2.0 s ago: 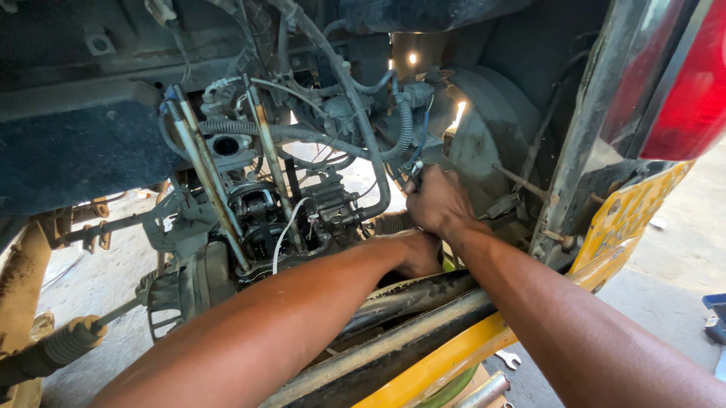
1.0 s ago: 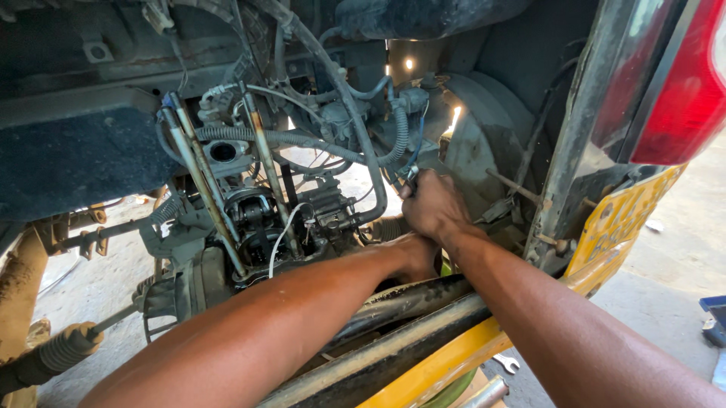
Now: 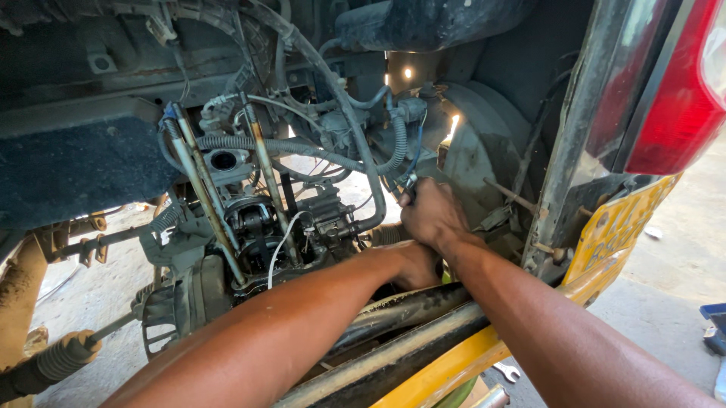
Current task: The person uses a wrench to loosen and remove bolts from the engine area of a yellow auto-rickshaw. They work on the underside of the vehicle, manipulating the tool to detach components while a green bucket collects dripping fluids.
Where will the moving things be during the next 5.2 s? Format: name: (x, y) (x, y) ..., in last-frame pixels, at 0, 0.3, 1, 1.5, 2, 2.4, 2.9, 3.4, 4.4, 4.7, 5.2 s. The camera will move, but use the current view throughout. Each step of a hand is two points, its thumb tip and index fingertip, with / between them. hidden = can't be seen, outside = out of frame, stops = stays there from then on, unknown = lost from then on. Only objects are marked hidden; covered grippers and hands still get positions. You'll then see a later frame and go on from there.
steel ring spanner: (410, 186) (409, 185) (409, 185) (409, 185) (408, 186) (407, 185) (408, 186) (408, 185) (418, 169) (421, 160) (431, 154)
left hand: (436, 298)/(429, 281) (433, 291)/(430, 280) (425, 296)/(424, 280) (419, 296)/(425, 279) (425, 294)/(427, 286) (423, 300)/(426, 287) (415, 299)/(418, 290) (416, 294)/(419, 286) (410, 245)/(398, 231) (388, 199)/(390, 185) (390, 192)/(403, 168)
right hand: (405, 197)/(412, 199) (406, 199)/(410, 200) (407, 201)/(407, 200) (407, 203)/(407, 202) (406, 199)/(409, 201) (404, 198)/(409, 201) (404, 200)/(410, 201) (405, 199)/(409, 201) (408, 193)/(412, 183) (412, 182)/(413, 171) (420, 180)/(422, 162)

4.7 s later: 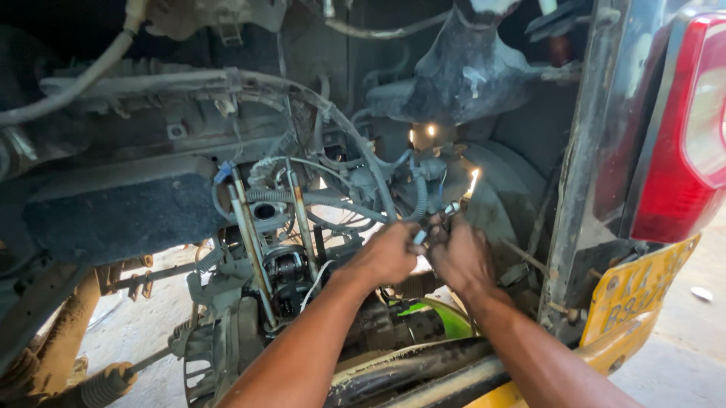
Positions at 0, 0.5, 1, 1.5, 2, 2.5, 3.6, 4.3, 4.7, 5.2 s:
steel ring spanner: (447, 214) (457, 210) (469, 206) (434, 211) (386, 258) (399, 263) hidden hidden hidden hidden
steel socket tool: (420, 237) (429, 228) (397, 238) (358, 249) (313, 262) (356, 273) hidden hidden hidden hidden
left hand: (416, 250)/(418, 236) (418, 244)/(430, 221) (431, 276)/(441, 261) (395, 245)/(411, 234) (324, 272)/(326, 262) (369, 275)/(370, 271) outside outside outside outside
right hand: (439, 235)/(440, 224) (447, 234)/(448, 217) (459, 234)/(455, 214) (426, 224)/(427, 223) (380, 266)/(381, 248) (390, 291)/(387, 267) outside outside outside outside

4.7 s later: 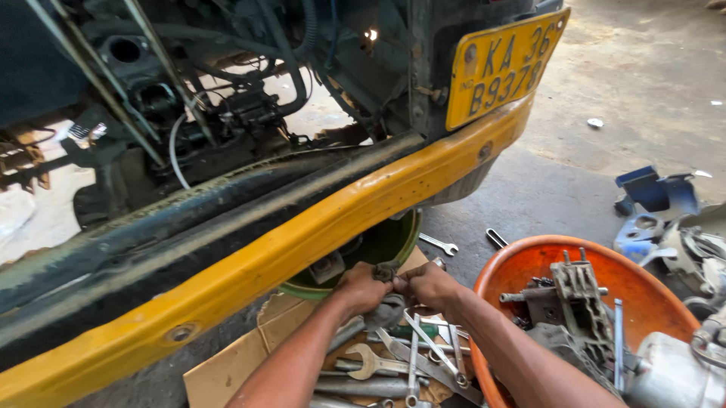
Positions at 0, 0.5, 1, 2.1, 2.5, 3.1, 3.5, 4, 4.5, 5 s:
steel ring spanner: hidden hidden hidden hidden hidden (443, 309) (459, 268) (196, 124) (47, 125) (60, 135)
steel socket tool: hidden hidden (390, 311) (389, 301) (390, 305) (424, 282) (433, 259) (64, 155) (63, 220) (125, 246)
grey rag: (386, 297) (387, 336) (369, 361) (369, 361) (369, 361) (369, 361) hidden hidden hidden hidden
left hand: (401, 280)/(384, 284) (392, 300)/(371, 298) (380, 331)/(370, 314) (377, 321)/(375, 313) (377, 319)/(374, 311) (418, 297)/(401, 281) (437, 290)/(421, 222) (76, 148)/(88, 106) (23, 207)/(32, 215) (96, 237)/(111, 239)
right hand: (396, 279)/(392, 291) (403, 275)/(405, 287) (411, 323)/(412, 315) (393, 318)/(401, 313) (396, 327)/(402, 321) (428, 276)/(422, 299) (429, 237)/(421, 262) (136, 4)/(113, 76) (23, 40)/(29, 81) (24, 81)/(57, 104)

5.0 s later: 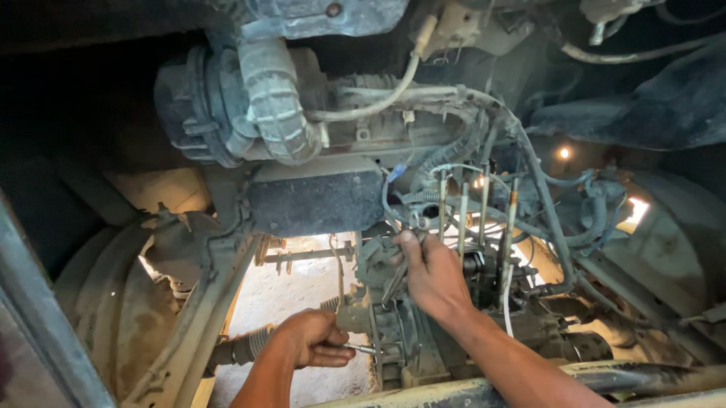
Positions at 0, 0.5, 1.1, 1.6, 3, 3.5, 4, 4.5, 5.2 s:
steel ring spanner: (400, 272) (391, 278) (340, 309) (319, 313) (315, 324) (324, 296) (329, 291) (319, 295) (323, 294)
steel socket tool: (356, 348) (357, 357) (349, 362) (352, 361) (351, 361) (348, 356) (340, 354) (338, 358) (348, 357)
left hand: (342, 333)/(347, 336) (341, 360)/(351, 357) (328, 353)/(344, 357) (324, 358)/(344, 347) (330, 369)/(345, 344) (338, 321)/(350, 325) (337, 302)/(335, 301) (325, 278)/(326, 301) (338, 268)/(317, 267)
right hand: (406, 235)/(400, 245) (400, 238)/(395, 244) (341, 270)/(340, 254) (316, 282)/(316, 264) (302, 307)/(308, 285) (301, 281)/(319, 257) (365, 362)/(363, 350) (375, 373)/(366, 364) (387, 364)/(366, 350)

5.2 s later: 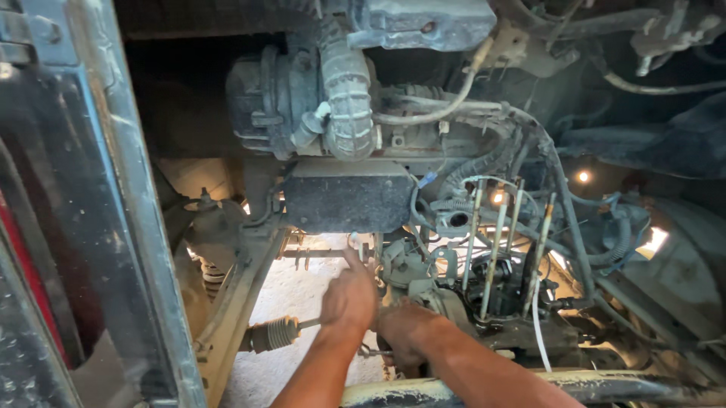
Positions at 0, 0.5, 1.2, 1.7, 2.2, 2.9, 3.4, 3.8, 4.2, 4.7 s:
steel ring spanner: (356, 289) (356, 288) (354, 340) (367, 289) (361, 309) (365, 331) (365, 328) stops
left hand: (373, 265)/(350, 262) (365, 301)/(343, 268) (364, 337)/(362, 339) (347, 308)/(346, 316) (360, 349)/(358, 349) (357, 344)/(353, 352) (359, 345)/(360, 348) (358, 340)/(361, 349) (365, 347)/(360, 351) (361, 337)/(361, 341)
right hand: (412, 361)/(389, 347) (401, 374)/(392, 356) (383, 361)/(381, 349) (388, 367)/(389, 349) (389, 362)/(388, 342) (391, 368)/(389, 342) (390, 366)/(391, 346) (382, 358)/(388, 344) stops

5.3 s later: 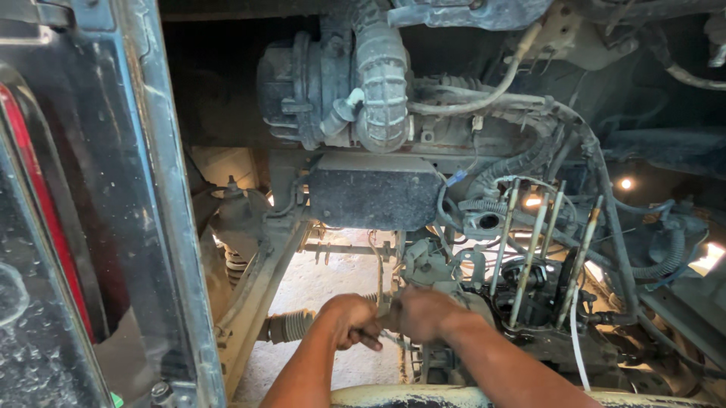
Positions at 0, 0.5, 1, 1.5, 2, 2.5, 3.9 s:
steel ring spanner: (382, 316) (382, 287) (384, 290) (389, 291) (388, 294) (387, 297) (390, 260)
steel socket tool: (392, 337) (395, 315) (393, 317) (388, 321) (390, 321) (392, 320) (398, 320)
left hand: (374, 322)/(376, 328) (375, 307)/(382, 314) (381, 301)/(384, 313) (380, 299)/(386, 312) (389, 306)/(378, 308) (386, 310)/(377, 319) (383, 316)/(381, 313)
right hand: (392, 322)/(403, 314) (421, 297)/(428, 286) (418, 296)/(431, 286) (405, 325)/(405, 307) (390, 315)/(400, 304) (407, 315)/(408, 304) (403, 231)/(404, 215)

